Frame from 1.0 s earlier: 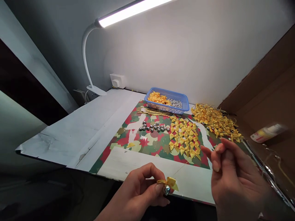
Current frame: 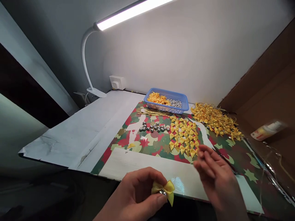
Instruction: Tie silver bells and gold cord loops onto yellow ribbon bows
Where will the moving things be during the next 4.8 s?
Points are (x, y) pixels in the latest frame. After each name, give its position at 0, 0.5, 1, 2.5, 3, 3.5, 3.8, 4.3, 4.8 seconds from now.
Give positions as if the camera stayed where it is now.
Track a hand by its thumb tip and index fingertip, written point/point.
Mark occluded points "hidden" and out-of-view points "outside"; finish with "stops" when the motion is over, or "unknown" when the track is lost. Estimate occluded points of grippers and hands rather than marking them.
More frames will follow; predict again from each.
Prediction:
yellow ribbon bow with silver bell: (165, 190) (168, 197) (170, 183) (166, 169) stops
gold cord: hidden hidden hidden hidden (155, 114) (164, 132) (172, 180) (172, 186) (176, 189)
sewing needle with thread: hidden hidden hidden hidden hidden hidden hidden (181, 169) (188, 158)
left hand: (172, 194)/(169, 190) (172, 207)/(168, 157) (170, 181)/(171, 166) (161, 116)/(160, 112) (156, 114)/(155, 111) (172, 126)/(168, 130) (184, 173)/(182, 179) (157, 171)/(162, 171) (163, 174)/(168, 180)
right hand: (201, 154)/(197, 151) (184, 174)/(176, 165) (178, 180)/(177, 189) unknown

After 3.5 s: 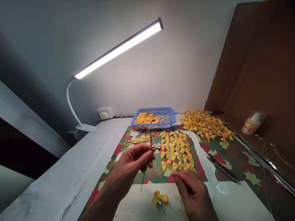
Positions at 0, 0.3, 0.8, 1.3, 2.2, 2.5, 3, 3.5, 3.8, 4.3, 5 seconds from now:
gold cord: (148, 158) (159, 217) outside outside outside outside outside outside outside outside outside
sewing needle with thread: hidden hidden (168, 199) (173, 184) hidden hidden (174, 193) (173, 197) (171, 198) (169, 198) (166, 198)
left hand: (155, 149)/(154, 153) (171, 205)/(172, 212) (147, 208)/(153, 206) (151, 210)/(161, 216) (145, 209)/outside outside (160, 219)/outside outside outside outside outside
right hand: (177, 177)/(169, 178) (164, 196)/(162, 201) (166, 214)/outside (172, 200)/(172, 217) (165, 197)/(159, 188) (170, 185)/(165, 179) (169, 209)/(158, 197) (173, 218)/(157, 200) outside/(153, 206) outside/(145, 209) outside

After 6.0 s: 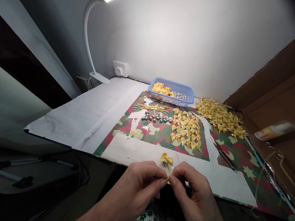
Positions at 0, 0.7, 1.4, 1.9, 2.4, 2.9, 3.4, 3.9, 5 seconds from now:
yellow ribbon bow with silver bell: (166, 161) (166, 161) (166, 161) (170, 159) (175, 162) (174, 165) (174, 163) (174, 160) (159, 163)
gold cord: (168, 180) (168, 183) (169, 183) (172, 169) (173, 177) (173, 181) (172, 176) (172, 174) (159, 174)
sewing needle with thread: (178, 159) (178, 160) (177, 161) (184, 156) (183, 154) (184, 155) (183, 154) hidden (205, 121)
left hand: (166, 182)/(170, 194) (166, 183)/(168, 195) (165, 181)/(169, 192) (168, 154)/(170, 154) (178, 159)/(176, 168) (177, 163)/(175, 180) (176, 166)/(178, 175) (176, 165)/(177, 169) (162, 164)/(162, 170)
right hand: (173, 176)/(173, 188) (173, 179)/(170, 186) (171, 179)/(172, 189) (181, 168)/(179, 179) (177, 166)/(175, 177) (179, 169)/(174, 178) (179, 168)/(173, 177) (180, 163)/(173, 168) (214, 127)/(209, 118)

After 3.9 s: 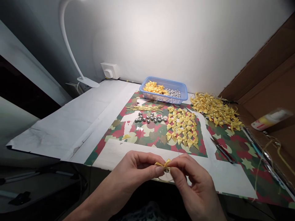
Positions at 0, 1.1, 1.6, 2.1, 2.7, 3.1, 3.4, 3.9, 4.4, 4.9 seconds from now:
yellow ribbon bow with silver bell: (165, 166) (151, 168) (156, 169) (160, 169) (161, 161) (160, 160) (161, 161) (161, 163) stops
gold cord: (165, 180) (151, 181) (156, 182) (161, 183) (161, 176) (161, 174) (160, 175) (157, 175) (156, 174) (156, 177)
sewing needle with thread: hidden (193, 122) hidden hidden (163, 169) (164, 168) (164, 168) (166, 167) hidden hidden
left hand: (169, 169)/(170, 173) (154, 171)/(154, 176) unknown
right hand: (174, 166)/(167, 173) (203, 127)/(196, 118) (153, 138)/(134, 123) (169, 192)/(161, 199) (172, 178)/(163, 176) (172, 179)/(163, 175) (172, 179)/(163, 177) (175, 173)/(165, 174) (172, 173)/(162, 175) (170, 173)/(163, 179)

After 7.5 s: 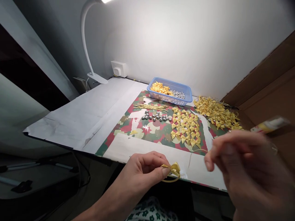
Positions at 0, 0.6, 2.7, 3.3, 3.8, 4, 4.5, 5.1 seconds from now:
yellow ribbon bow with silver bell: (172, 169) (173, 164) (168, 157) stops
gold cord: (171, 180) (172, 174) (172, 169) (168, 167) (168, 168) (168, 169) (167, 166) (167, 166)
sewing needle with thread: hidden hidden (169, 172) (170, 160) (170, 159) (169, 160) hidden hidden
left hand: (173, 169)/(175, 178) (174, 162)/(172, 169) (170, 156)/(168, 163) (167, 155)/(166, 160) (168, 156)/(167, 158) (168, 156)/(167, 160) (171, 157)/(169, 163) (170, 157)/(168, 163)
right hand: (218, 146)/(218, 144) (179, 163)/(180, 178) (176, 174)/(170, 171) (177, 169)/(170, 166) (177, 167)/(170, 167) (176, 167)/(169, 168) (176, 164)/(170, 167) (176, 163)/(171, 168)

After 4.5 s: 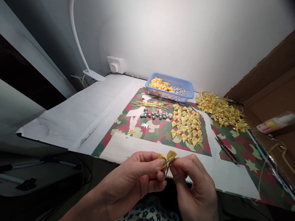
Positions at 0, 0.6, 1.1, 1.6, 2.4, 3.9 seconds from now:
yellow ribbon bow with silver bell: (167, 159) (168, 160) (169, 159) (166, 155) (162, 156) (171, 165)
gold cord: (166, 170) (165, 170) (167, 172) (164, 162) (166, 167) (164, 176)
left hand: (169, 161)/(168, 168) (169, 161)/(166, 168) (171, 162)/(168, 169) (168, 158)/(167, 163) (165, 156)/(160, 164) (159, 161)/(167, 168)
right hand: (176, 167)/(169, 171) (175, 166)/(170, 172) (173, 166)/(169, 166) (174, 164)/(167, 160) (210, 165)/(208, 170) (173, 165)/(179, 185)

